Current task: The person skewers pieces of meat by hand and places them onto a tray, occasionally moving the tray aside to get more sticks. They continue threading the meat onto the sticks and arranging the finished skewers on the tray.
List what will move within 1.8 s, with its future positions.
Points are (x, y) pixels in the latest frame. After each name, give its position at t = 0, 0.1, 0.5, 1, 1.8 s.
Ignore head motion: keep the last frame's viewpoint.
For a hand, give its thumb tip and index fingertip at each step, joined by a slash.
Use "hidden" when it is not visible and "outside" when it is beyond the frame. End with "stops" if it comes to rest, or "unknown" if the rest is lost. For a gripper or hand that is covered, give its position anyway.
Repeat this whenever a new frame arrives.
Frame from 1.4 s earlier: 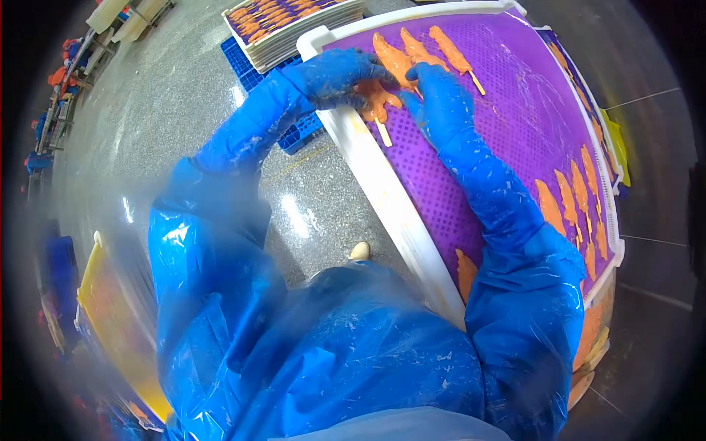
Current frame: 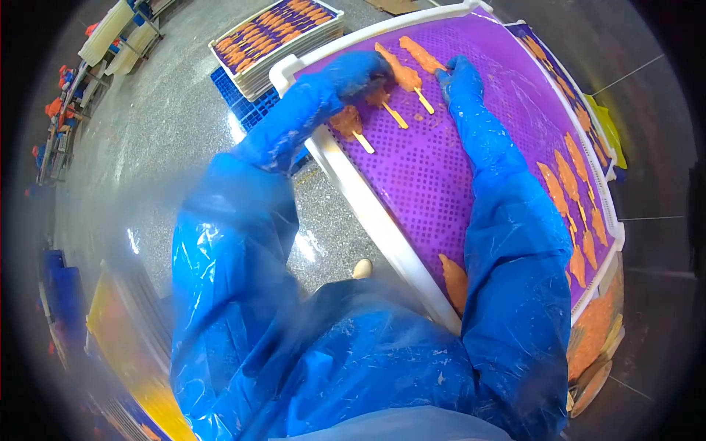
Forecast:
left hand: (376, 87)/(390, 80) (359, 80)/(375, 71) (337, 78)/(351, 54) (322, 272)/(318, 258) (515, 356)/(519, 353)
right hand: (437, 71)/(450, 68) (442, 70)/(457, 64) (599, 162)/(595, 157) (537, 362)/(539, 363) (531, 360)/(535, 356)

